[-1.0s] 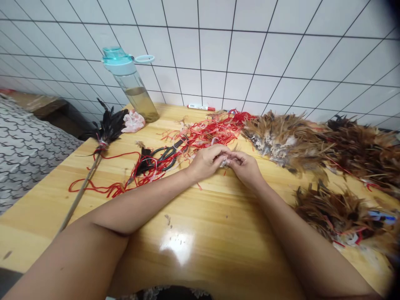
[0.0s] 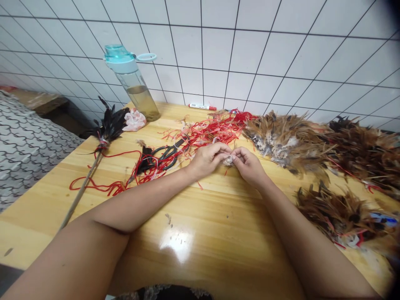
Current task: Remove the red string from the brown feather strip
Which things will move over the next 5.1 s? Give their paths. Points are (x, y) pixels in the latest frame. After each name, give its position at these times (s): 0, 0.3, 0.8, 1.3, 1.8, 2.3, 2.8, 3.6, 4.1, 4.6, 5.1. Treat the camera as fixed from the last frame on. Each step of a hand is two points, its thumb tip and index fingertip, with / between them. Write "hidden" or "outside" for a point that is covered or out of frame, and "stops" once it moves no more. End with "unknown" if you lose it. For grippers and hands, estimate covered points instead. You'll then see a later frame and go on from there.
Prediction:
small brown feather bunch: (229, 160) (228, 160) (233, 172) (227, 173) (225, 172) (228, 171) (233, 171) (235, 173) (225, 142) (230, 144) (239, 139)
short red string scrap: (226, 170) (227, 170) (230, 193) (230, 197) (229, 197) (224, 193) stops
left hand: (227, 155)/(231, 153) (224, 150)/(226, 148) (222, 150)/(227, 151) (231, 153)/(230, 153) (231, 152)/(229, 150) (231, 153)/(229, 151) (236, 155)/(230, 156) (226, 159)/(236, 156) (229, 154)/(224, 157) (227, 157)/(221, 160) (227, 154)/(227, 154)
right hand: (230, 157)/(232, 158) (232, 157)/(232, 159) (236, 160)/(234, 162) (229, 165)/(224, 165) (230, 165)/(223, 168) (234, 166)/(230, 165) (239, 163)/(236, 162) (239, 156)/(243, 165) (231, 160)/(232, 161) (229, 159)/(232, 164) (234, 156)/(233, 161)

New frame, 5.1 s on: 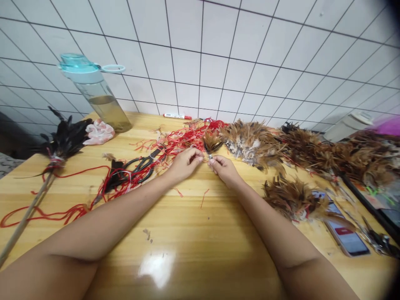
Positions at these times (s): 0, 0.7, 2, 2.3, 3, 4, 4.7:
small brown feather bunch: (212, 144) (297, 209) (306, 216) hidden hidden hidden hidden
long thin red string: hidden (217, 168) (220, 172) (218, 171) (213, 163) (217, 178) (217, 178)
left hand: (202, 158)/(203, 158) (201, 163)/(204, 164) (198, 164)/(200, 165) (198, 164)/(200, 165) (203, 161)/(206, 162) (220, 145)/(219, 148) (233, 154)/(230, 155)
right hand: (208, 160)/(209, 165) (314, 227)/(314, 235) (333, 247)/(325, 247) unknown

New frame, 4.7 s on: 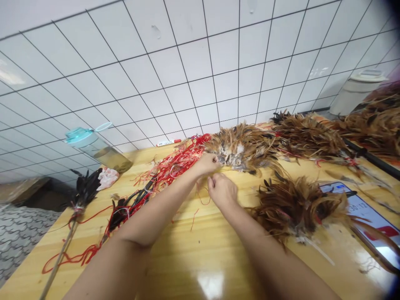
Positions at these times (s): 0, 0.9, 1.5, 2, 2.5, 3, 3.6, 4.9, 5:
small tuft of brown feathers: hidden (215, 160) (223, 156) (229, 154) (226, 155) (224, 156) (218, 158) (137, 241) (134, 246)
left hand: (220, 165)/(217, 167) (213, 168)/(208, 169) (212, 179)/(210, 179) (209, 169)/(211, 171) (219, 176)/(215, 177) (205, 165)/(205, 166) (215, 168)/(214, 170) (231, 170)/(233, 170) (235, 170)/(237, 168)
right hand: (210, 178)/(212, 183) (213, 171)/(212, 172) unknown

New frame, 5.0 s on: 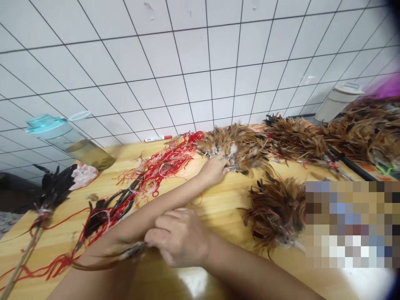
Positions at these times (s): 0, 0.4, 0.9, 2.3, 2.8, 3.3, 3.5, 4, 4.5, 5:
small tuft of brown feathers: (116, 255) (149, 200) (221, 153) (216, 157) (213, 156) (232, 149) (235, 154) (232, 158) (228, 162) (228, 162)
left hand: (228, 169)/(230, 168) (221, 169)/(221, 170) (202, 174)/(198, 171) (213, 169)/(211, 168) (211, 168)/(208, 164) (209, 162)/(212, 162) (214, 166)/(219, 163) (210, 165)/(210, 162) (200, 167)/(202, 166) (204, 165)/(203, 163)
right hand: (156, 239)/(153, 241) (171, 208)/(171, 213) (219, 166)/(216, 170) (214, 172)/(210, 174) (211, 169)/(208, 170) (230, 153)/(229, 160) (231, 158)/(231, 164) (228, 169)/(228, 175) (225, 172)/(224, 177) (225, 172)/(224, 177)

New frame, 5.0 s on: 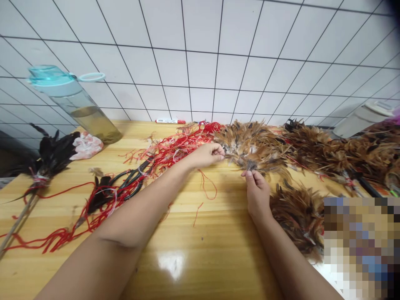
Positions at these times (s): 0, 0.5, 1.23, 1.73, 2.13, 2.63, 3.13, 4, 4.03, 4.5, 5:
small tuft of brown feathers: (252, 162) (250, 159) (250, 162) (251, 162) (250, 162) (249, 163) (250, 162) (244, 162) stops
left hand: (224, 160)/(223, 158) (244, 169)/(236, 166) (246, 170)/(240, 166) (235, 151)/(229, 154) (241, 159)/(235, 161) (240, 168)/(238, 170) (245, 171)/(239, 172) (244, 170)/(237, 171) (243, 168)/(236, 169) (241, 164)/(235, 170) (241, 163)/(234, 167)

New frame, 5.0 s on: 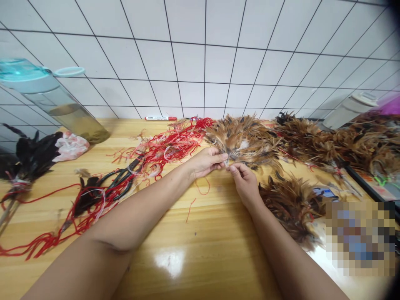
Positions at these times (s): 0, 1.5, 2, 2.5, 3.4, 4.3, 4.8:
small tuft of brown feathers: (234, 153) (244, 154) (241, 155) (241, 154) (241, 154) (238, 155) (236, 155)
left hand: (232, 157)/(225, 161) (219, 157)/(220, 158) (236, 163)/(231, 162) (224, 158)/(229, 156) (232, 158)/(231, 155) (237, 168)/(231, 170) (237, 167)/(234, 166)
right hand: (231, 166)/(228, 170) (242, 160)/(238, 164) (235, 163)/(233, 171) unknown

